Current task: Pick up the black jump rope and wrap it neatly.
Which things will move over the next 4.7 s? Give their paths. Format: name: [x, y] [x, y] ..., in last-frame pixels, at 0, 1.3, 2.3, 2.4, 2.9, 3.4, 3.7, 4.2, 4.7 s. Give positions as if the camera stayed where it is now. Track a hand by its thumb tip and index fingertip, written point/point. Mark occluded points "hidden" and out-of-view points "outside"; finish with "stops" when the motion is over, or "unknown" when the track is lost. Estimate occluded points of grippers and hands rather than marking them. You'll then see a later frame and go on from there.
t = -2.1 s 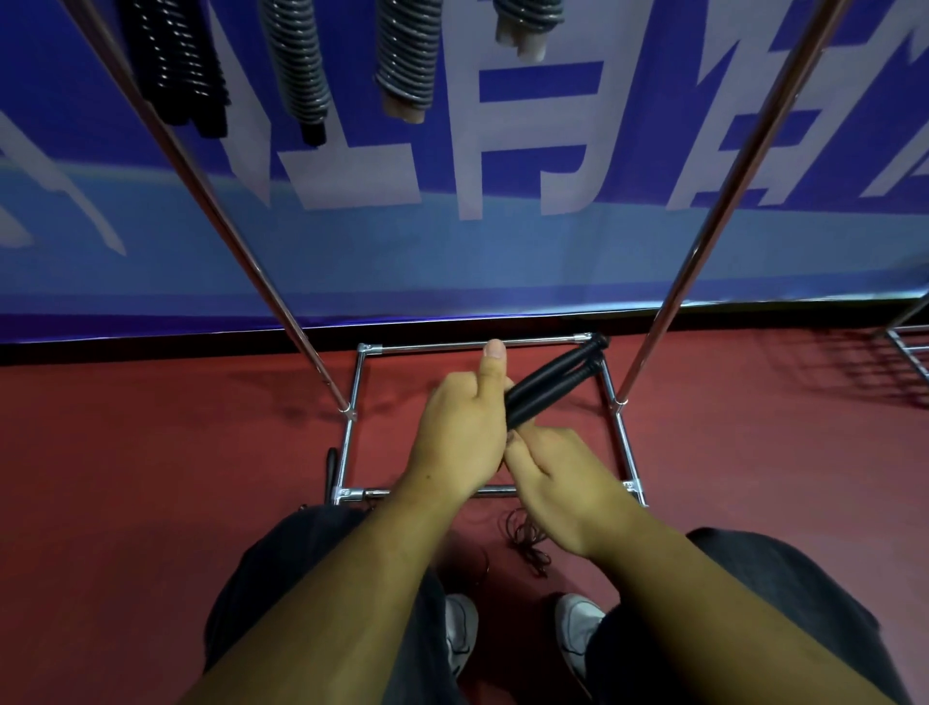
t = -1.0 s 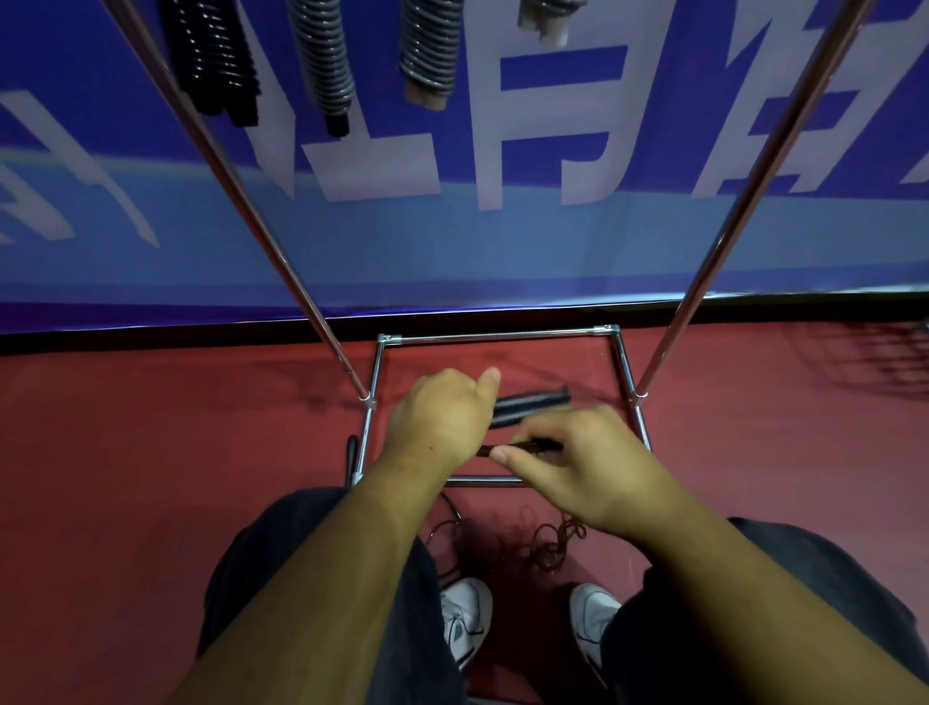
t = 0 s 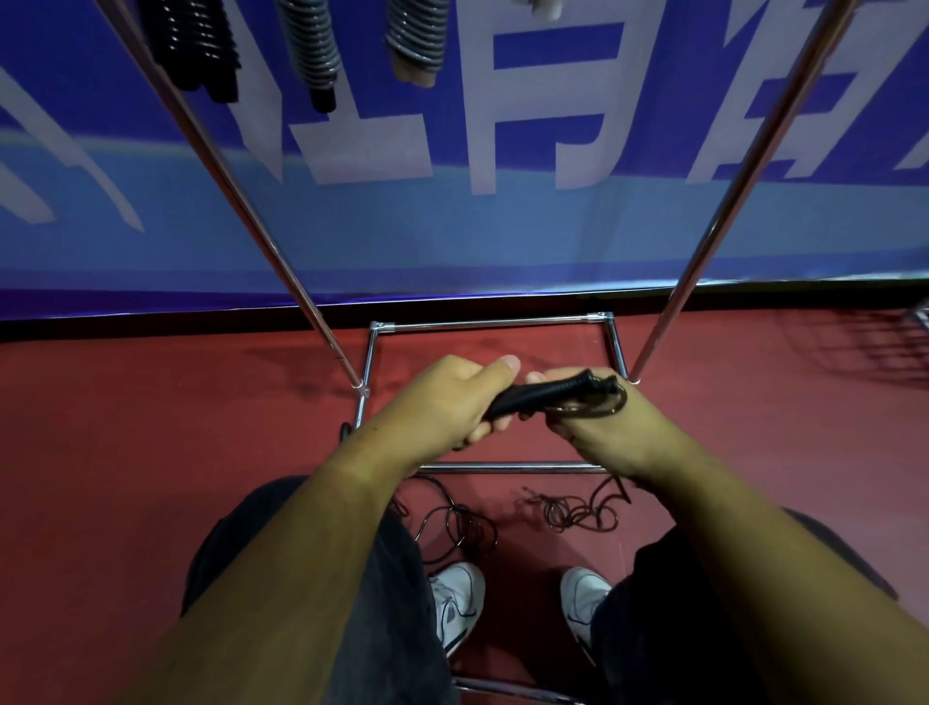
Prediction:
black jump rope: [525, 398] [579, 431] [578, 377] [575, 378] [545, 370] [504, 427] [516, 467] [537, 449] [506, 361]
left hand: [516, 353]/[506, 430] [572, 383]/[545, 404] [527, 319]/[545, 373] [536, 324]/[546, 376] [502, 325]/[495, 387] [493, 379]/[469, 421] [514, 425]/[481, 453] [547, 396]/[525, 447] [480, 319]/[497, 381]
right hand: [529, 390]/[546, 426] [560, 390]/[580, 439] [532, 349]/[551, 425] [528, 347]/[553, 424] [521, 348]/[502, 431] [514, 438]/[507, 433] [519, 450]/[538, 460] [528, 415]/[552, 462] [522, 385]/[511, 425]

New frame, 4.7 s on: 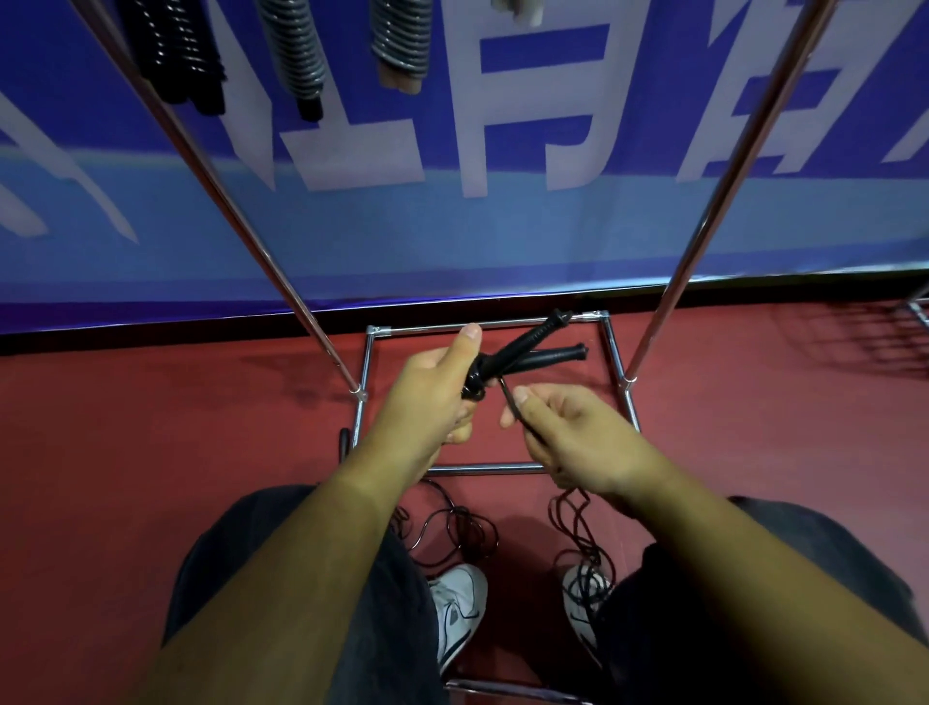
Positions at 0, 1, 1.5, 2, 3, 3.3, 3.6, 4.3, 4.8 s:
black jump rope: [499, 363] [547, 390] [551, 387] [556, 373] [604, 420] [598, 408] [580, 395] [576, 399] [577, 381]
left hand: [472, 323]/[491, 383] [542, 362]/[528, 396] [523, 328]/[542, 377] [493, 317]/[532, 369] [610, 376]/[572, 379] [608, 394]/[571, 389] [486, 319]/[559, 382] [507, 333]/[548, 395] [539, 350]/[558, 370]
right hand: [516, 387]/[506, 427] [548, 344]/[580, 423] [552, 346]/[564, 414] [529, 353]/[559, 440] [573, 351]/[608, 435] [573, 386]/[607, 430] [574, 368]/[595, 414] [541, 376]/[524, 421] [539, 353]/[543, 414]

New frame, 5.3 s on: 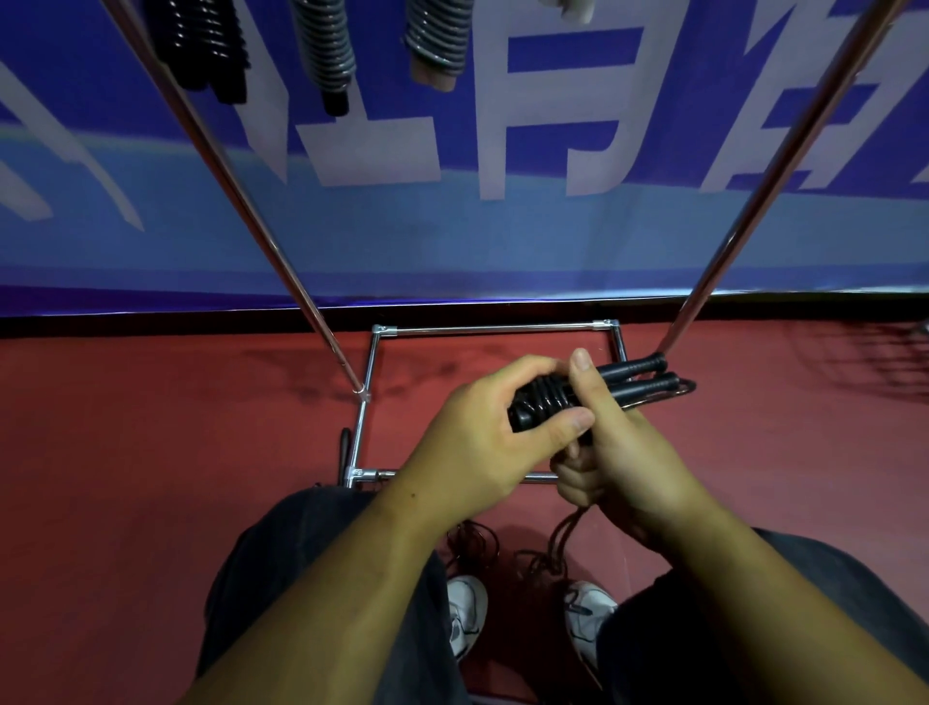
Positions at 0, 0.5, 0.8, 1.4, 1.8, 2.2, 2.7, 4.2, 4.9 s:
black jump rope: [566, 395] [557, 379] [559, 399] [560, 391] [580, 400] [575, 382] [583, 389] [561, 376] [604, 428]
left hand: [584, 413]/[581, 380] [562, 403]/[555, 378] [569, 419]/[563, 388] [571, 414]/[564, 373] [571, 415]/[571, 383] [565, 392]/[558, 368] [571, 408]/[571, 382] [551, 390]/[553, 366] [593, 445]/[613, 418]
right hand: [576, 352]/[580, 444] [569, 370]/[552, 450] [570, 362]/[566, 458] [566, 362]/[584, 443] [602, 348]/[583, 457] [717, 326]/[589, 387] [670, 341]/[643, 408] [558, 394]/[562, 447] [595, 397]/[622, 450]

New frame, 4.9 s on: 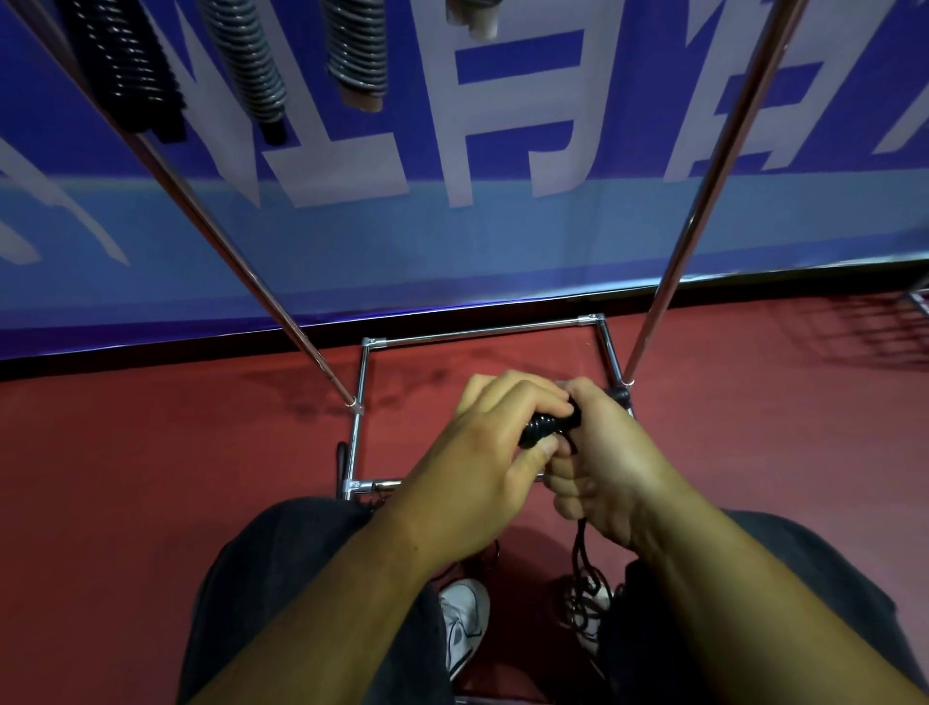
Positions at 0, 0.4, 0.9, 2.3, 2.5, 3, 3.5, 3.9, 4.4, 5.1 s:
black jump rope: [557, 420] [559, 402] [550, 408] [541, 400] [551, 405] [536, 394] [527, 386] [527, 369] [543, 354] [516, 365]
left hand: [548, 438]/[563, 409] [484, 353]/[549, 390] [465, 365]/[511, 407] [548, 412]/[529, 381] [553, 420]/[547, 386] [493, 363]/[531, 365] [473, 350]/[515, 384] [518, 380]/[519, 358] [504, 389]/[498, 353] [502, 389]/[515, 359]
right hand: [550, 391]/[574, 440] [563, 359]/[562, 419] [517, 381]/[528, 447] [554, 346]/[565, 450] [538, 362]/[566, 448] [535, 368]/[545, 431] [515, 379]/[513, 444] [523, 376]/[523, 441] [544, 351]/[532, 416] [521, 373]/[514, 436]

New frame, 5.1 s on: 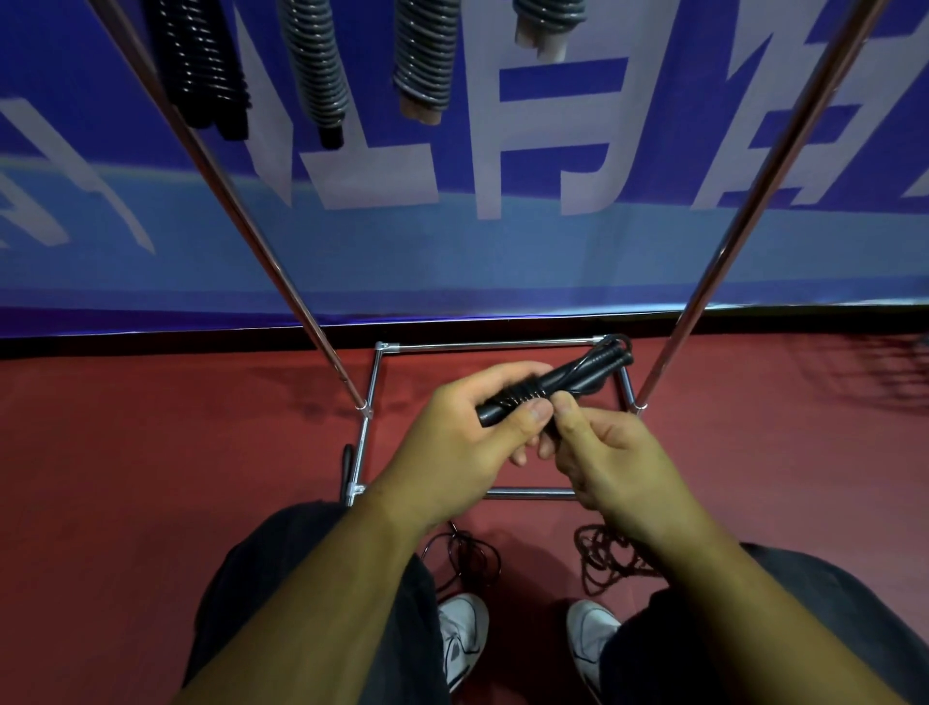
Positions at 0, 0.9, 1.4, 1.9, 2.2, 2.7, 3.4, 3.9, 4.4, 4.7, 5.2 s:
black jump rope: [553, 384] [572, 396] [549, 395] [550, 402] [559, 412] [565, 412] [574, 379] [581, 374] [569, 381] [553, 380] [549, 384]
left hand: [538, 406]/[552, 378] [549, 400]/[550, 373] [554, 419]/[539, 388] [560, 431]/[542, 393] [559, 441]/[557, 403] [555, 416]/[564, 390] [540, 400]/[539, 363] [538, 395]/[541, 350] [516, 362]/[540, 357] [538, 405]/[552, 380] [539, 402]/[543, 374]
right hand: [560, 392]/[546, 455] [580, 374]/[569, 448] [554, 383]/[577, 445] [560, 379]/[554, 466] [566, 375]/[574, 469] [570, 378]/[560, 450] [579, 370]/[595, 437] [601, 354]/[556, 407] [572, 373]/[597, 442] [551, 389]/[569, 458] [562, 389]/[561, 458]

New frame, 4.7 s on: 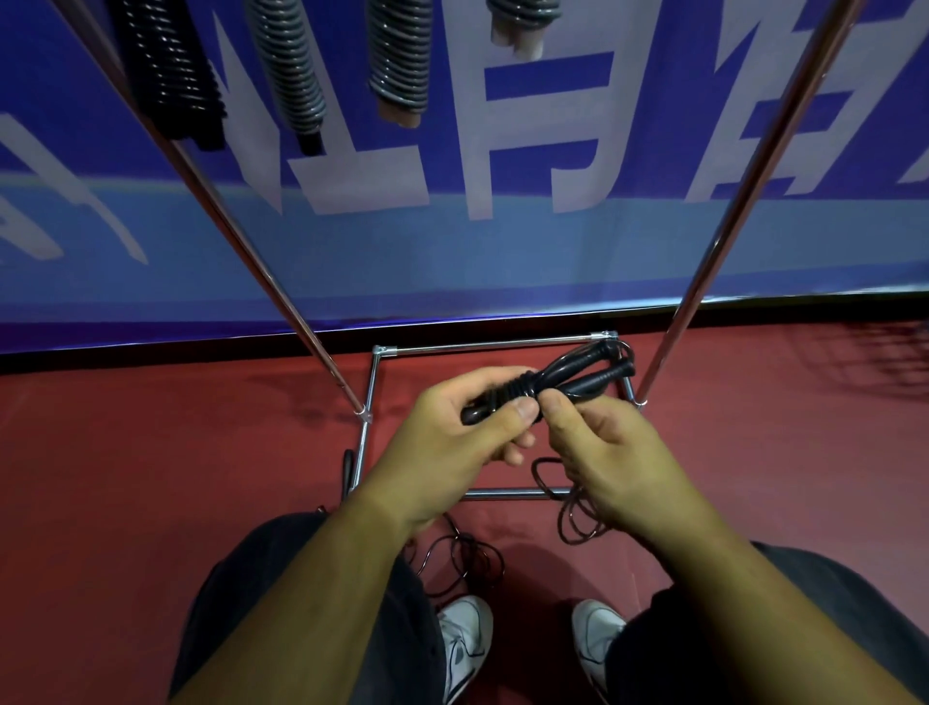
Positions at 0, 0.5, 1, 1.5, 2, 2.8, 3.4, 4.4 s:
black jump rope: [543, 382] [539, 387] [534, 382] [556, 406] [541, 390] [535, 394] [538, 417] [552, 384]
left hand: [529, 408]/[542, 382] [530, 405]/[533, 377] [520, 404]/[529, 352] [547, 439]/[546, 337] [536, 404]/[535, 378] [536, 418]/[531, 383] [431, 344]/[553, 388] [478, 349]/[511, 429]
right hand: [541, 392]/[560, 462] [552, 391]/[553, 462] [546, 400]/[535, 451] [560, 375]/[553, 452] [551, 389]/[550, 460] [543, 383]/[535, 464] [549, 383]/[523, 455] [555, 384]/[536, 439]

